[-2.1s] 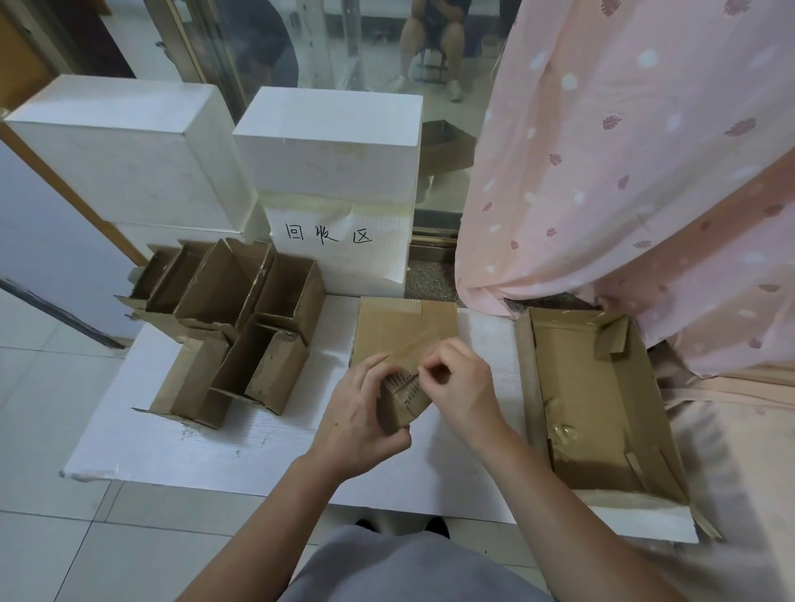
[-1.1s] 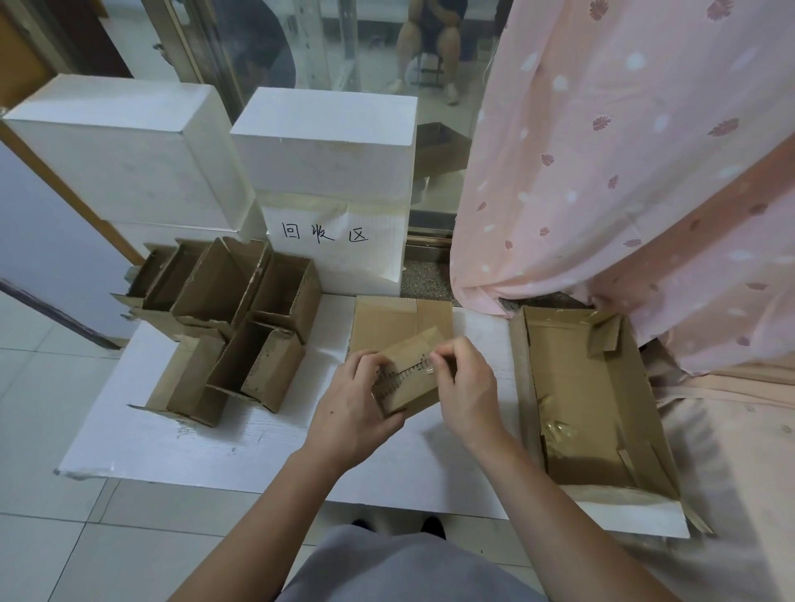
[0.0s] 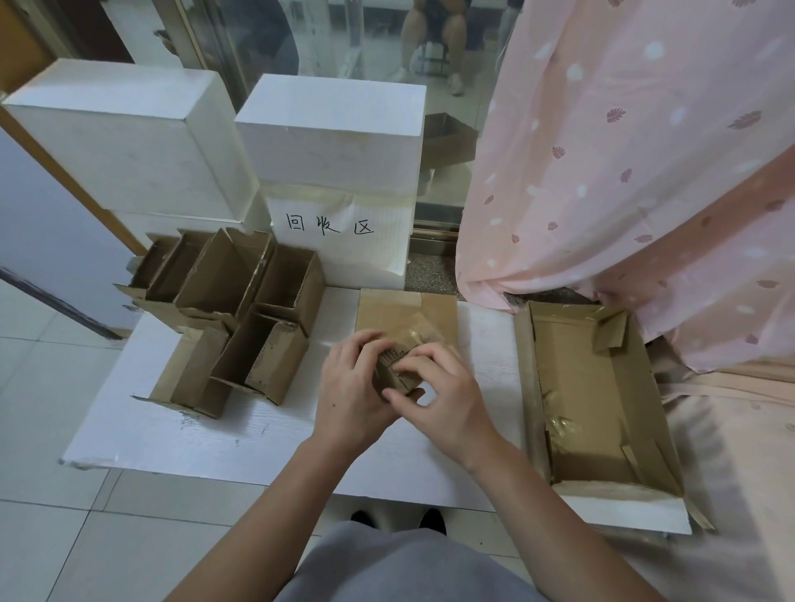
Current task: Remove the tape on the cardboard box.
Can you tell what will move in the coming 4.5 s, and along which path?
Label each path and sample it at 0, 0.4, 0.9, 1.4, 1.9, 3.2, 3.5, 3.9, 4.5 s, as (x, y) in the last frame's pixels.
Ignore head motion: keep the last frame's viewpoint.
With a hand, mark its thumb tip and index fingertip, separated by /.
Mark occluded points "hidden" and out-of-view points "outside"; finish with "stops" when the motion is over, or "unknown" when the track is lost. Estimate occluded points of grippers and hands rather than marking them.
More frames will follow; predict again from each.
small cardboard box with serrated flaps: (402, 359) (400, 359) (392, 374) (393, 372) (390, 373) (400, 360) (401, 361) (406, 361) (411, 369)
right hand: (392, 388)/(397, 369) (400, 374)/(401, 379) (396, 385)/(404, 370) (407, 358)/(407, 366) (401, 361)/(412, 373) (407, 370)/(404, 367) (416, 369)/(415, 371) (416, 370)/(418, 376) (433, 352)/(427, 352)

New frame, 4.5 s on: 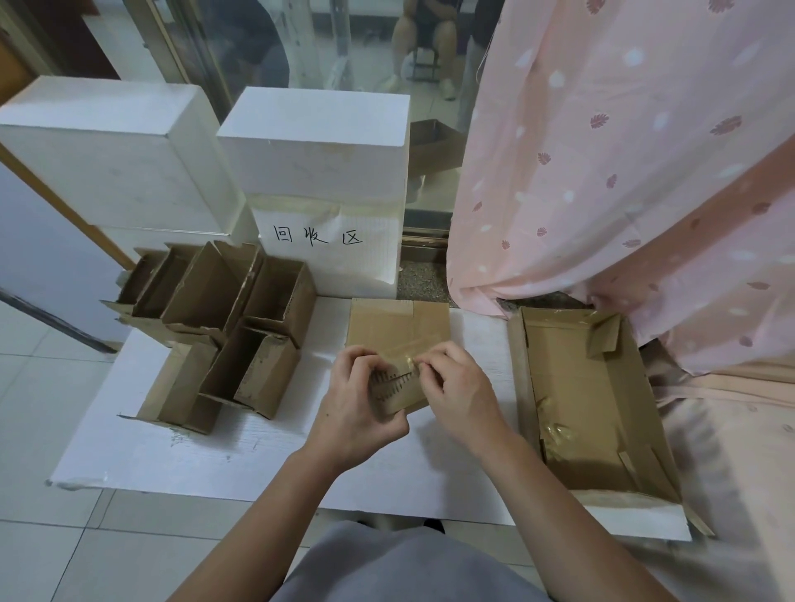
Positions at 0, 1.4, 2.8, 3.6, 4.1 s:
small cardboard box with serrated flaps: (399, 382) (406, 374) (392, 397) (404, 402) (420, 419)
strip of clear tape: hidden hidden hidden (411, 394) (424, 419)
left hand: (401, 413)/(387, 368) (406, 416)/(392, 371) (411, 425)/(377, 379) (414, 441)/(383, 383) (425, 463)/(398, 400)
right hand: (421, 365)/(416, 364) (449, 356)/(441, 351) (392, 395)/(385, 383) (420, 398)/(419, 399) (428, 428)/(428, 421)

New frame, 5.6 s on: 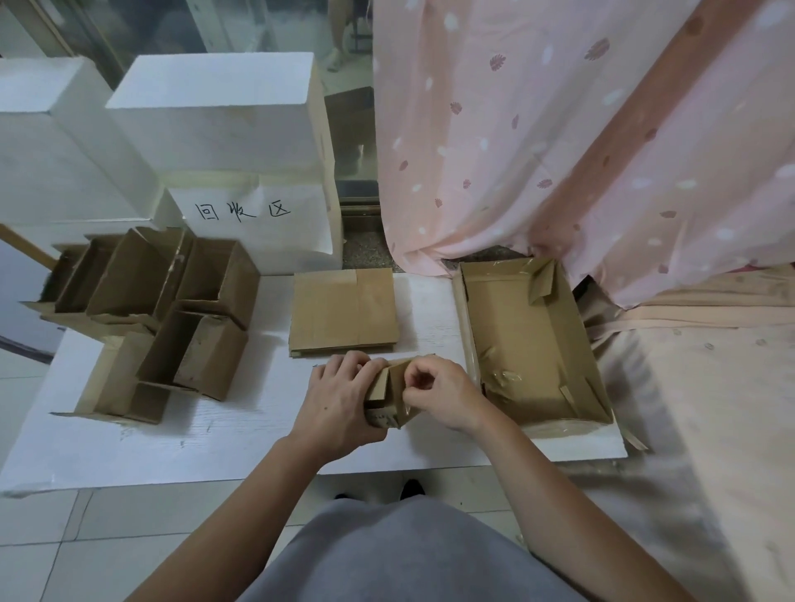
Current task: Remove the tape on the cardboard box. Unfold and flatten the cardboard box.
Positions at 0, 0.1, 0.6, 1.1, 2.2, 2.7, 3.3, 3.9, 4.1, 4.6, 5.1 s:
small cardboard box with serrated flaps: (389, 393) (396, 393) (407, 369) (428, 375) (404, 368) (347, 334) (332, 328) (318, 332) (315, 335) (311, 340) (300, 342)
strip of clear tape: (405, 397) (411, 396) (454, 353) (505, 365) hidden hidden hidden hidden hidden hidden hidden
left hand: (384, 430)/(382, 368) (387, 430)/(389, 368) (402, 403)/(389, 346) (429, 404)/(416, 351) (413, 382)/(377, 344) (310, 320)/(316, 320) (331, 353)/(302, 302) (318, 364)/(277, 306) (316, 368)/(269, 310) (313, 370)/(259, 299) (309, 378)/(245, 300)
right hand: (409, 397)/(411, 394) (415, 397)/(418, 392) (451, 355)/(460, 340) (508, 367)/(510, 363) (422, 387)/(414, 334) (366, 357)/(364, 305) (342, 355)/(355, 288) (327, 364)/(351, 280) (324, 370)/(356, 281) (316, 376)/(348, 294) (307, 376)/(343, 291)

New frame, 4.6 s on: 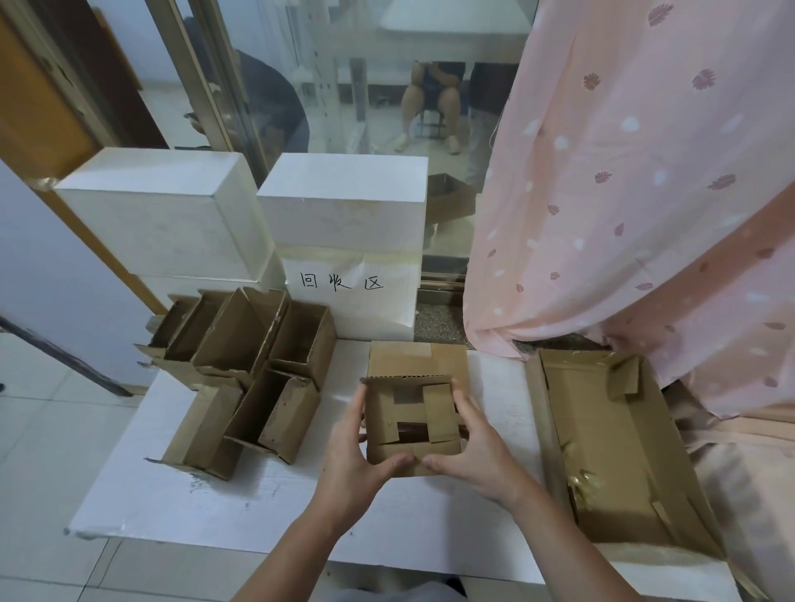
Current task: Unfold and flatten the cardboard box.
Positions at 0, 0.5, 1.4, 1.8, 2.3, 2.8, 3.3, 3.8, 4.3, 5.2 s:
small cardboard box with serrated flaps: (412, 425) (404, 426) (410, 419) (426, 407) (433, 403) (420, 398) (414, 407) (415, 437) (418, 456) (415, 382)
left hand: (412, 457)/(372, 379) (415, 467)/(353, 375) (392, 426)/(369, 375) (396, 425)/(382, 377) (400, 426)/(386, 373) (391, 393)/(370, 383) (368, 391)/(378, 365) (393, 444)/(367, 378) (400, 463)/(371, 401) (394, 386)/(385, 357)
right hand: (416, 464)/(447, 379) (411, 464)/(445, 377) (445, 403)/(454, 368) (467, 392)/(474, 367) (481, 392)/(470, 369) (436, 427)/(471, 368) (445, 428)/(467, 371) (437, 460)/(453, 395) (446, 478)/(455, 418) (429, 394)/(445, 359)

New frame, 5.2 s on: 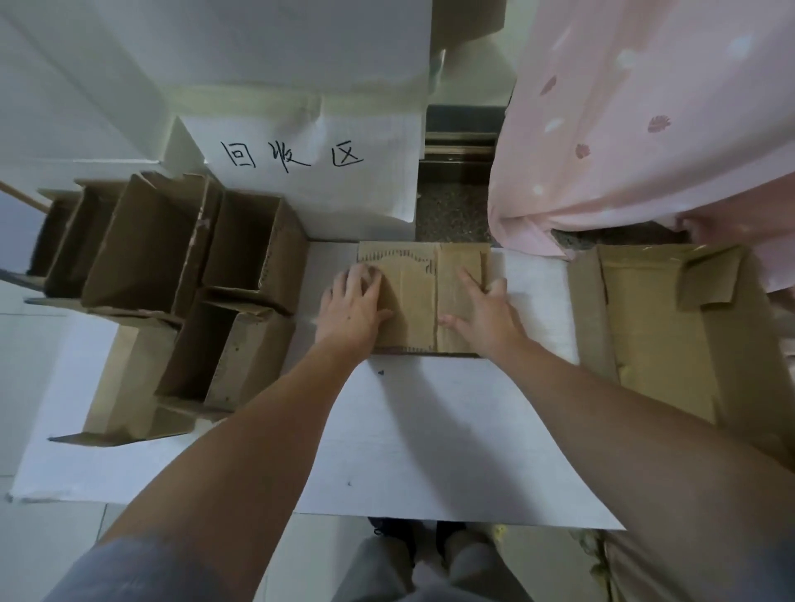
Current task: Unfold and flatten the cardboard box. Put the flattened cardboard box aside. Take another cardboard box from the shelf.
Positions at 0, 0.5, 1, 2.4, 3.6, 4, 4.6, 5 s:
small cardboard box with serrated flaps: (420, 300) (421, 297) (421, 296) (426, 285) stops
plain brown taped cardboard box: (127, 385) (127, 385) (127, 385) (127, 385) (106, 382) (132, 374) (78, 409) (17, 426)
left hand: (392, 307)/(377, 267) (414, 320)/(403, 284) (415, 320)/(404, 285) (66, 470)/(22, 408) (41, 432)/(51, 370) (62, 447)/(78, 399) outside outside
right hand: (439, 315)/(461, 265) (445, 319)/(443, 289) (447, 324)/(443, 294) (139, 433)/(109, 366) (18, 442)/(66, 380) (92, 458)/(130, 388) (33, 467)/(64, 406) outside

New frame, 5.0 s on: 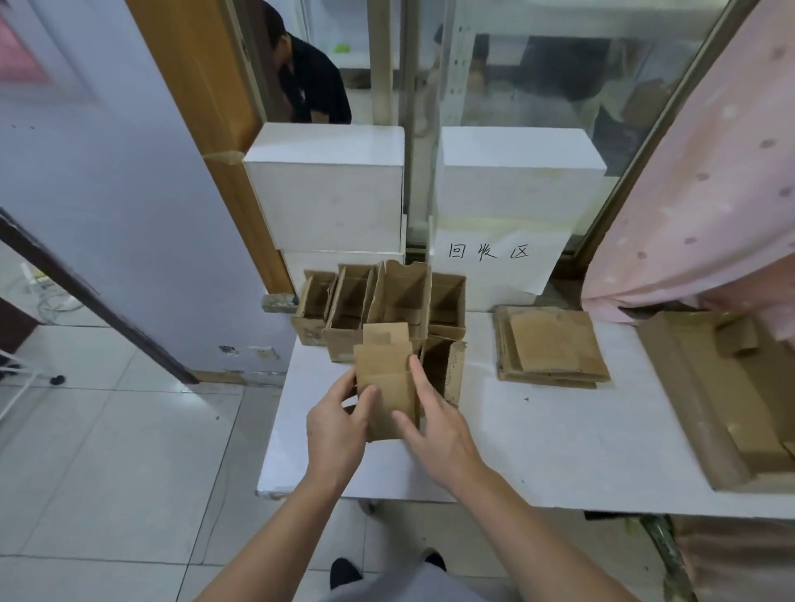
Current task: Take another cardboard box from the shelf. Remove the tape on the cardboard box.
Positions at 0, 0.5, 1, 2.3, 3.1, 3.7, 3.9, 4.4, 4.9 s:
plain brown taped cardboard box: (386, 385) (447, 346) (564, 345) (621, 364) (620, 362) (616, 360) (624, 355) (606, 350) (615, 347)
left hand: (372, 385)/(363, 365) (464, 385)/(423, 327) (588, 375)/(553, 318) (621, 361)/(585, 338) (634, 348)/(597, 321) (630, 335)/(604, 328) (653, 371)/(611, 311) (639, 344)/(565, 299) (641, 331)/(591, 293)
right hand: (390, 411)/(416, 353) (436, 381)/(485, 320) (551, 370)/(607, 329) (669, 364)/(682, 335) (677, 342)/(648, 333) (657, 394)/(658, 329) (661, 386)/(657, 331) (647, 356)/(662, 312) (649, 346)/(643, 310)

